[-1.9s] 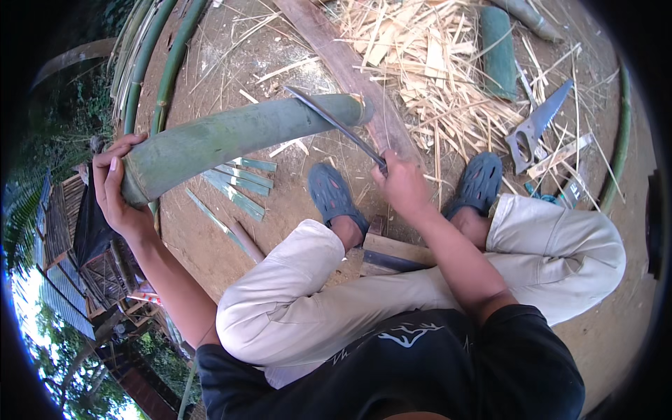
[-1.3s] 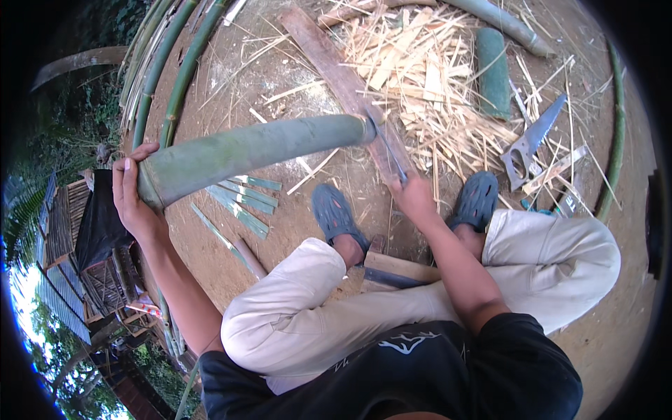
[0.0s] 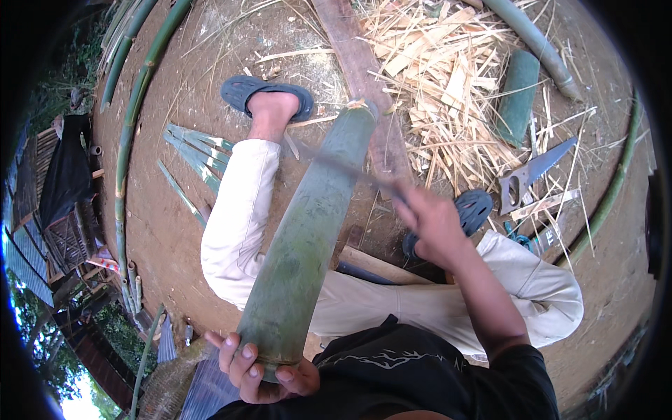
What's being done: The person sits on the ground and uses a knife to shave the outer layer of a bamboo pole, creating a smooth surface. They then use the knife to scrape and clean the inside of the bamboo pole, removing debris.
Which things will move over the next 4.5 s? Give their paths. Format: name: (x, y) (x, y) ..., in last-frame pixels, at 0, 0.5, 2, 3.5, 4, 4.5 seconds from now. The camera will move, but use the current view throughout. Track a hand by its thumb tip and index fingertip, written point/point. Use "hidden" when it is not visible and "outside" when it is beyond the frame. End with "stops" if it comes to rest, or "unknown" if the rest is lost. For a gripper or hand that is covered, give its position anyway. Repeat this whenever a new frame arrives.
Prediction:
short thick green bamboo section: (309, 231) (306, 220) hidden (285, 235) (286, 233) (277, 232)
long steel knife: (355, 173) (376, 160) (402, 149) (393, 184) (413, 166) (355, 208)
left hand: (278, 371)/(250, 368) (258, 379)/(223, 368) (211, 315)/(197, 327) (175, 332)/(174, 311) (176, 346)/(174, 312) (178, 327)/(173, 304)
right hand: (395, 207)/(396, 185) (404, 187)/(411, 182) (420, 200)/(427, 179) (426, 216)/(436, 208) (425, 197)/(436, 195) (411, 222)/(423, 214)

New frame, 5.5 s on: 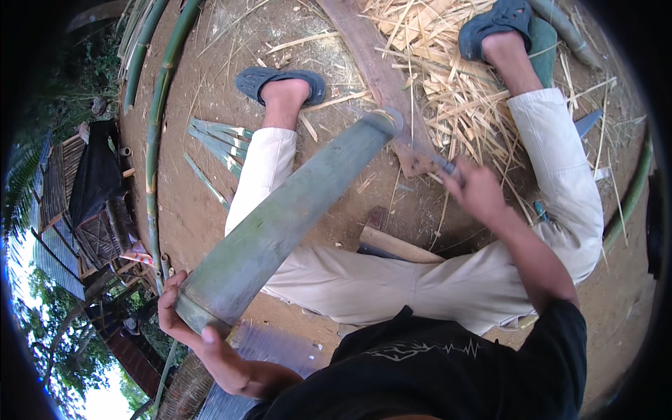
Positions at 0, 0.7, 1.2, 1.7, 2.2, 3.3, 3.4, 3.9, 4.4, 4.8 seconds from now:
short thick green bamboo section: (281, 214) (282, 207) (287, 211) (279, 204) (275, 199) (277, 205) (277, 206) (283, 210) (276, 213) (273, 200)
long steel knife: (422, 149) (430, 146) (378, 165) (421, 139) (412, 132) (411, 131) (409, 139) (420, 127) (379, 155) (390, 152)
left hand: (203, 323)/(165, 282) (202, 322)/(171, 282) (191, 331)/(162, 286) (182, 325)/(171, 284) (152, 307)/(160, 255) (177, 291)/(167, 263) (184, 298)/(170, 268) (201, 318)/(177, 282) (196, 313)/(153, 256) (161, 260)/(148, 245)
right hand: (444, 178)/(457, 169) (448, 177)/(460, 170) (438, 182)/(449, 175) (440, 185)/(449, 180) (439, 185)/(447, 176) (437, 183)/(448, 175) (439, 181)/(449, 172) (446, 173)/(457, 165) (430, 195)/(439, 185) (429, 192)/(438, 181)

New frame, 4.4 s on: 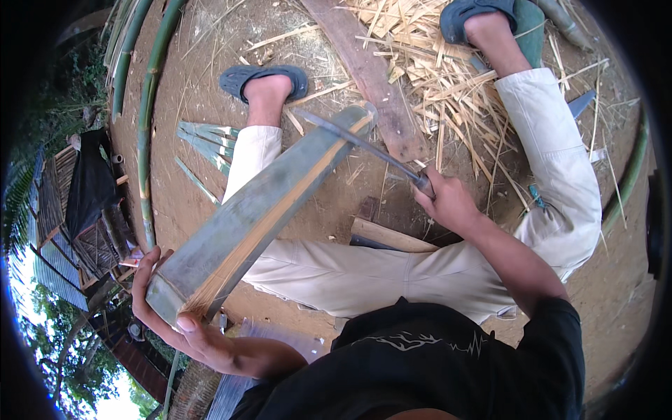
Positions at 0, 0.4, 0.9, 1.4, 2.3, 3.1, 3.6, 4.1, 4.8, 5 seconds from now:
short thick green bamboo section: (258, 210) (257, 198) (256, 171) (257, 183) (270, 200) (287, 208) (290, 209) (293, 210) (302, 219) (302, 219)
long steel knife: (368, 147) (378, 144) (353, 136) (403, 116) (405, 125) (408, 112) (398, 115) (356, 147) (412, 109) (372, 134)
left hand: (182, 314)/(142, 259) (149, 262)/(137, 248) (114, 240)/(124, 227) (130, 266)/(142, 248) (170, 295)/(155, 275) (204, 321)/(178, 298) (211, 326)/(182, 302) (221, 336)/(187, 310) (251, 358)/(206, 333) (246, 356)/(203, 331)
right hand: (421, 185)/(430, 176) (420, 183)/(429, 172) (406, 182)/(417, 165) (424, 158)/(435, 153) (423, 157)/(435, 150) (425, 153)/(437, 148) (424, 155)/(435, 148) (416, 168)/(427, 160) (431, 153)/(438, 145) (423, 166)/(431, 155)

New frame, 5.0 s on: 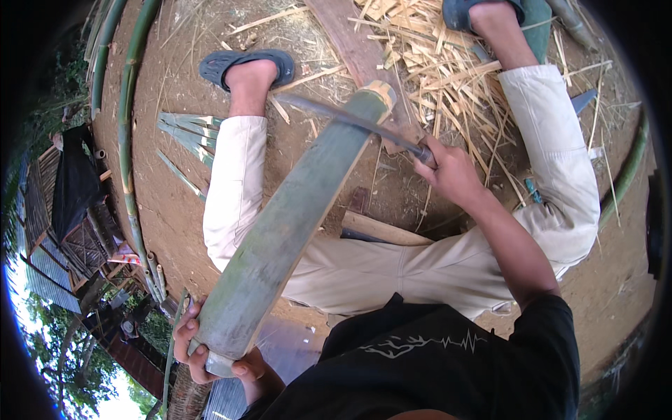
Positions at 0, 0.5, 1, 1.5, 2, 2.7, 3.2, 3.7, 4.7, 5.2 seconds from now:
short thick green bamboo section: (290, 220) (287, 210) (280, 212) (280, 211) (289, 206) (289, 204) (290, 202) (278, 203) (268, 193) (266, 194)
long steel knife: (362, 123) (359, 122) (360, 123) (356, 110) (399, 117) (360, 128) (406, 107) (409, 101) (345, 123) (372, 97)
left hand: (242, 371)/(195, 349) (226, 360)/(185, 332) (219, 353)/(185, 325) (194, 354)/(187, 325) (190, 330)/(180, 304) (186, 320)/(190, 303) (187, 319)/(194, 305) (175, 339)/(168, 308) (170, 317)/(176, 293) (173, 316)/(173, 293)
right hand: (417, 157)/(426, 146) (417, 150)/(429, 144) (421, 146)/(431, 137) (409, 163)/(412, 147) (418, 154)/(423, 144) (418, 156)/(429, 148) (425, 144)/(434, 138) (415, 144)/(427, 141) (400, 159)/(412, 149) (406, 139)/(419, 135)

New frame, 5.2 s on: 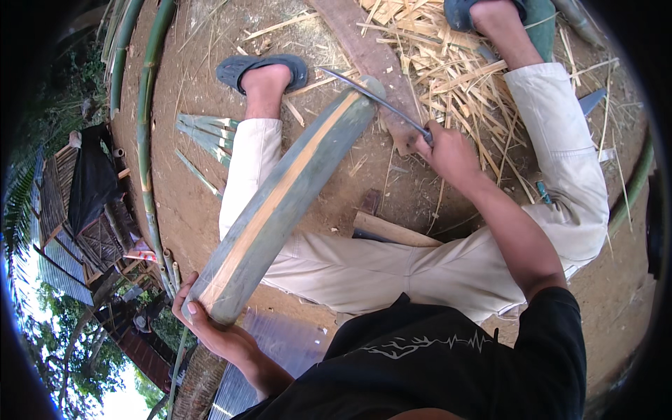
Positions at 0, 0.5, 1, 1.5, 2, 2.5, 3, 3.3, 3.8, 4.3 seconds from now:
short thick green bamboo section: (278, 195) (277, 202) (276, 203) (284, 202) (284, 197) (287, 203) (293, 209) (287, 211) (262, 201) (264, 199)
long steel knife: (380, 101) (384, 102) (342, 137) (358, 113) (383, 98) (405, 97) (363, 115) (398, 92) (397, 98) (351, 132)
left hand: (186, 306)/(188, 286) (189, 313)/(188, 290) (198, 308)/(195, 290) (202, 319)/(192, 298) (199, 315)/(190, 294) (211, 324)/(194, 302) (232, 339)/(202, 315) (225, 341)/(195, 308) (214, 329)/(147, 289) (197, 311)/(164, 283)
right hand: (414, 141)/(427, 137) (411, 140)/(424, 137) (400, 156)/(413, 146) (412, 141)/(423, 138) (418, 135)/(429, 133) (425, 128)/(435, 127) (416, 140)/(428, 137) (428, 128)/(437, 127) (411, 139)/(423, 137) (408, 149)/(417, 144)

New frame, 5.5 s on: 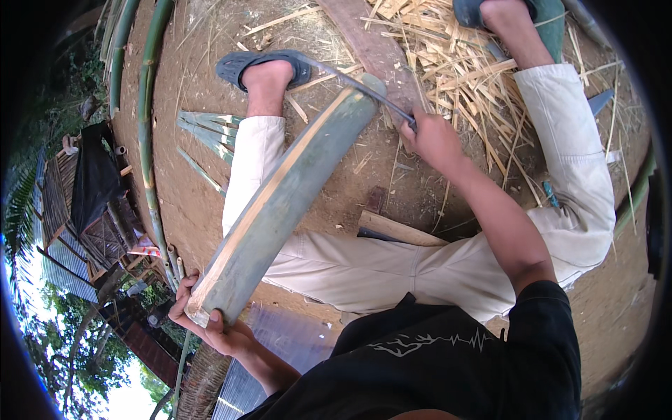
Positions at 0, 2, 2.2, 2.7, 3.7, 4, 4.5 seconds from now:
short thick green bamboo section: (279, 195) (308, 187) (313, 189) stops
long steel knife: (363, 88) (378, 88) (385, 108) (368, 112) (374, 83) (387, 75) (372, 93)
left hand: (214, 312)/(185, 293) (212, 296)/(220, 273) (217, 298)/(225, 276) (220, 303)/(231, 282) stops
right hand: (403, 129)/(413, 126) (425, 142)/(401, 109) (440, 140)/(415, 108) (428, 139)/(405, 112) (426, 131)/(402, 104) (435, 114)/(416, 87) (428, 131)/(406, 103)

